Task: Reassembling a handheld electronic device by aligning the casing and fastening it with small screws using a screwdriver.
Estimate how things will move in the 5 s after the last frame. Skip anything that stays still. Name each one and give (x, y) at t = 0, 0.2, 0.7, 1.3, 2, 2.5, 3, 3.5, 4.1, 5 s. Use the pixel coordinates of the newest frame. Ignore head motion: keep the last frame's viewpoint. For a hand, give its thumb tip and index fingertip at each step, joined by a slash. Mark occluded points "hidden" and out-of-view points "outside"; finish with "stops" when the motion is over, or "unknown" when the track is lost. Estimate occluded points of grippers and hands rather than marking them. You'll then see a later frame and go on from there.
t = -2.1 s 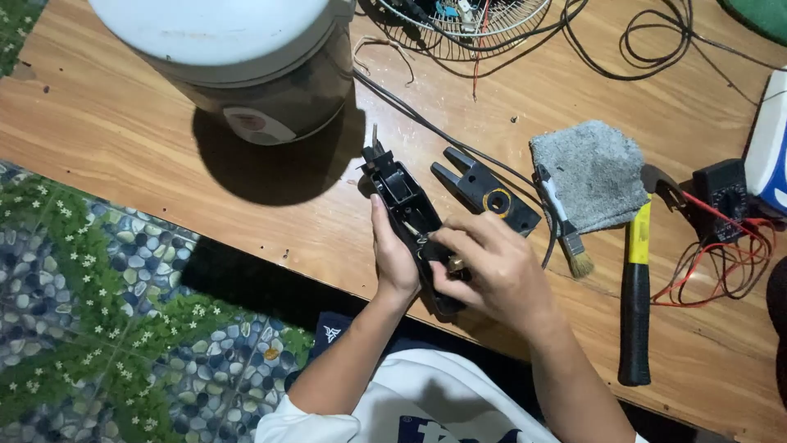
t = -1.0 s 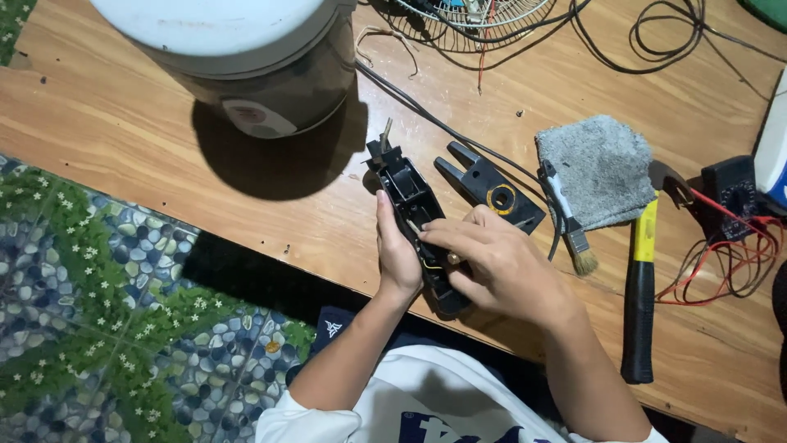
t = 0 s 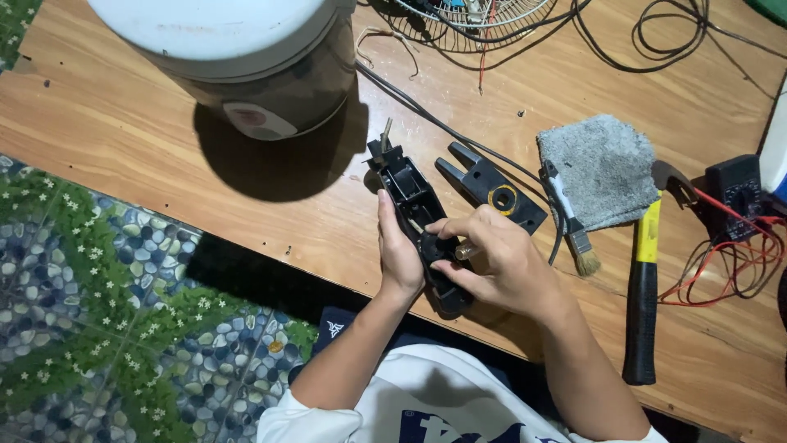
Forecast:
clear-handled screwdriver with brass cap: (466, 250) (467, 250) (461, 253) (454, 256) (464, 250) (516, 233) (458, 265) (460, 266) (465, 266) (452, 271)
right hand: (434, 260)/(436, 232) (436, 261)/(433, 230) (447, 254)/(429, 233) (436, 253)/(434, 226) (442, 258)/(443, 233) (449, 258)/(422, 237) (435, 264)/(429, 239) (438, 261)/(429, 239) (438, 263)/(430, 238) (436, 272)/(424, 247)

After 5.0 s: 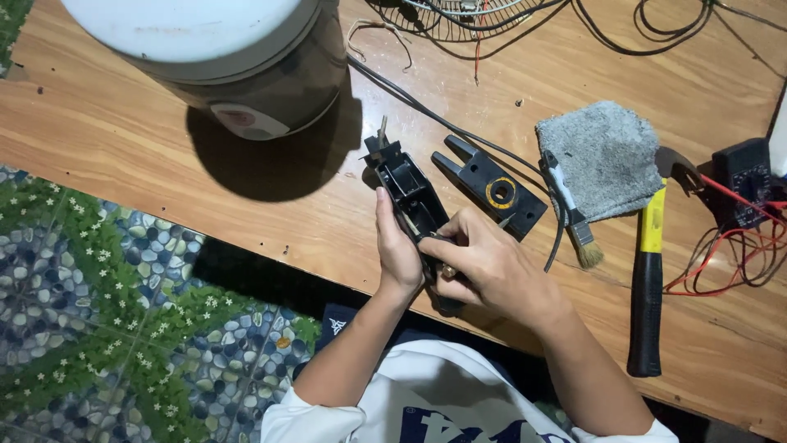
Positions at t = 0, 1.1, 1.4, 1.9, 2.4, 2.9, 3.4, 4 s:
clear-handled screwdriver with brass cap: (449, 269) (457, 261) (458, 263) (465, 261) (473, 263) (457, 258) (457, 255) (557, 230)
right hand: (432, 271)/(420, 246) (428, 260)/(419, 249) (435, 266)/(421, 251) (425, 253)/(422, 241) (439, 263)/(437, 239) (437, 252)/(424, 234) (440, 252)/(425, 228) (521, 224)/(540, 181)

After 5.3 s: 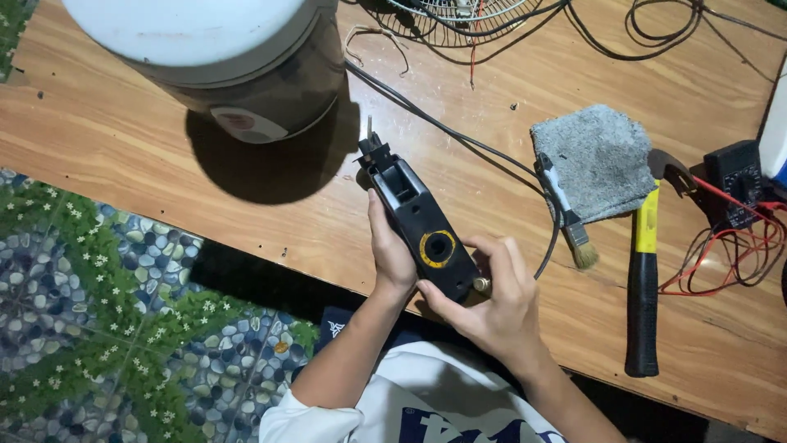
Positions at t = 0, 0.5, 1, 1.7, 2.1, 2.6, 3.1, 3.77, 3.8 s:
black cover with yellow dial ring: (428, 236) (507, 188) (508, 184) stops
clear-handled screwdriver with brass cap: (482, 282) (540, 231) (437, 266) (453, 254) (447, 255) (459, 253) (562, 189) (532, 209) (534, 210)
left hand: (377, 197)/(415, 187) (367, 188)/(401, 174) (370, 189)/(412, 184) (370, 193)/(406, 175) (375, 189)/(412, 173) (376, 190)/(410, 176) (370, 193)/(394, 164) (371, 188)/(404, 171) (371, 188)/(404, 171)
right hand: (424, 280)/(463, 239) (498, 232)/(544, 203) (432, 260)/(413, 236) (440, 250)/(410, 234) (447, 261)/(414, 236) (442, 263)/(422, 224) (517, 219)/(565, 169) (497, 217)/(526, 179) (498, 217)/(528, 180)

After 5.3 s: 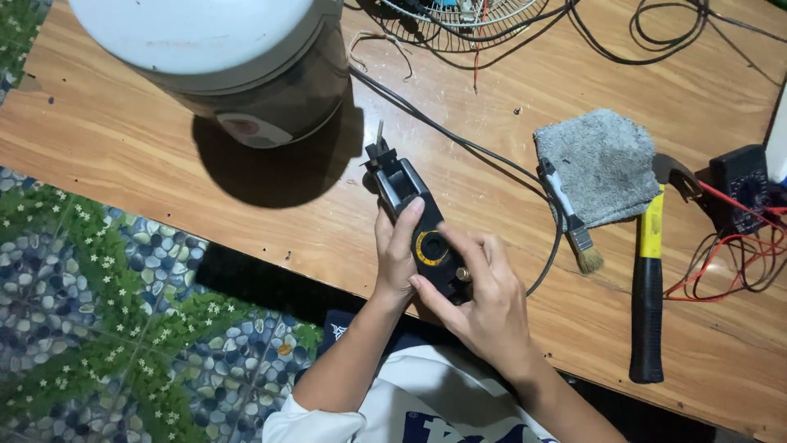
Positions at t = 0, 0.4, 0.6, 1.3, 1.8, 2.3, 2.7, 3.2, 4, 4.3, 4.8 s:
black plastic device body: (416, 229) (415, 233) (418, 233) (413, 232) (413, 234) (415, 233) (410, 231) (420, 227) (407, 243) (416, 242) (413, 241)
black cover with yellow dial ring: (424, 234) (426, 238) (427, 235) (426, 236) (423, 236) (420, 231) (416, 234) (430, 223) (410, 251) (420, 249) (418, 245)
clear-handled screwdriver with brass cap: (464, 272) (466, 275) (487, 253) (471, 282) (477, 283) (528, 262) (468, 275) (483, 267) (471, 290) (473, 289) (473, 279)
left hand: (417, 204)/(418, 190) (416, 204)/(421, 192) (422, 201)/(425, 193) (380, 210)/(418, 202) (408, 211)/(410, 192) (411, 204)/(410, 191) (399, 206)/(401, 189) (379, 191)/(427, 179) (395, 208)/(428, 233) (385, 210)/(432, 215) (418, 207)/(418, 216)
right hand: (417, 278)/(443, 228) (421, 286)/(453, 237) (459, 269)/(463, 236) (433, 300)/(451, 236) (430, 298)/(456, 238) (502, 264)/(493, 258) (431, 312)/(448, 234) (444, 284)/(469, 229) (429, 304)/(454, 253) (438, 295)/(463, 252) (437, 287)/(461, 246)

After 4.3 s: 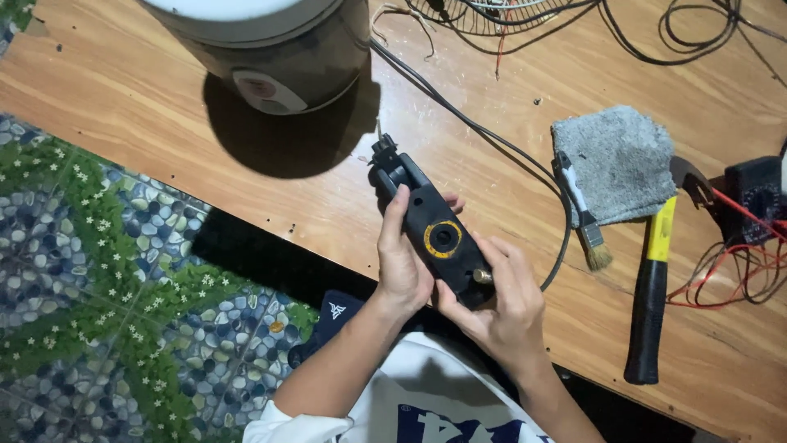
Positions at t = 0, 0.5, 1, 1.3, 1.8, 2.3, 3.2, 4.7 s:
clear-handled screwdriver with brass cap: (482, 276) (481, 264) (482, 258) (518, 246) (493, 245) (467, 241) (481, 246) hidden
left hand: (399, 188)/(447, 197) (434, 188)/(432, 198) (438, 192)/(435, 186) (435, 192)/(437, 188) (435, 191)/(437, 186) (433, 194)/(437, 189) (435, 194)/(438, 190) (440, 197)/(442, 195)
right hand: (445, 279)/(475, 238) (445, 271)/(474, 231) (441, 275)/(471, 228) (501, 252)/(496, 224) (501, 256)/(491, 243) (477, 244)/(470, 234) (478, 252)/(471, 244) (552, 166)/(561, 146)

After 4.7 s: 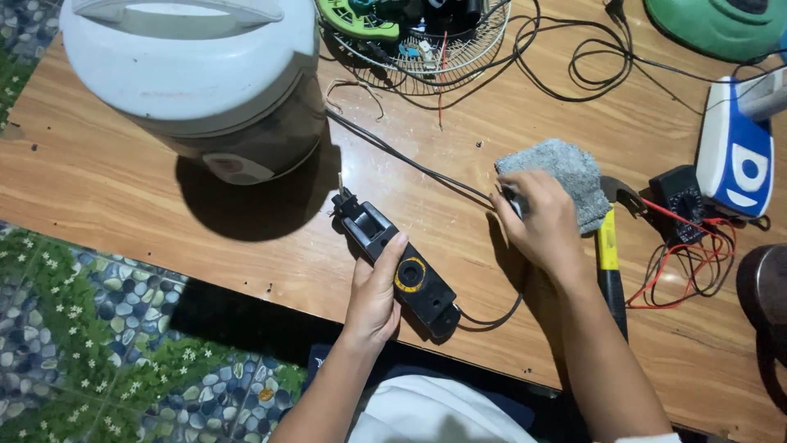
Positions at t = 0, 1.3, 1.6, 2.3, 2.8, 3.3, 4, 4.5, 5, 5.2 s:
black plastic device body: (396, 265) (393, 263) (393, 262) (389, 265) (391, 264) (393, 262) (394, 264) (390, 262) (408, 279) (422, 289)
black cover with yellow dial ring: (402, 265) (401, 262) (400, 262) (396, 267) (398, 262) (400, 261) (401, 263) (397, 264) (414, 284) (427, 295)
clear-handled screwdriver with brass cap: hidden (457, 230) (457, 230) (457, 230) (457, 230) (457, 230) (475, 211) (336, 228) (349, 225) (366, 235)
left hand: (402, 240)/(404, 238) (413, 247)/(404, 238) (411, 246)/(402, 237) (405, 245)/(399, 231) (407, 247)/(400, 239) (413, 246)/(403, 238) (411, 248)/(403, 239) (409, 235)/(405, 224) (427, 261)/(432, 240) (445, 275)/(449, 258)
right hand: (497, 198)/(500, 180) (461, 167)/(455, 154) (450, 176)/(446, 167) (392, 246)/(387, 241) (429, 227)/(414, 224) (511, 243)/(503, 220) (488, 218)/(485, 199) (398, 234)/(380, 222) (426, 260)/(416, 225) (433, 279)/(425, 250)

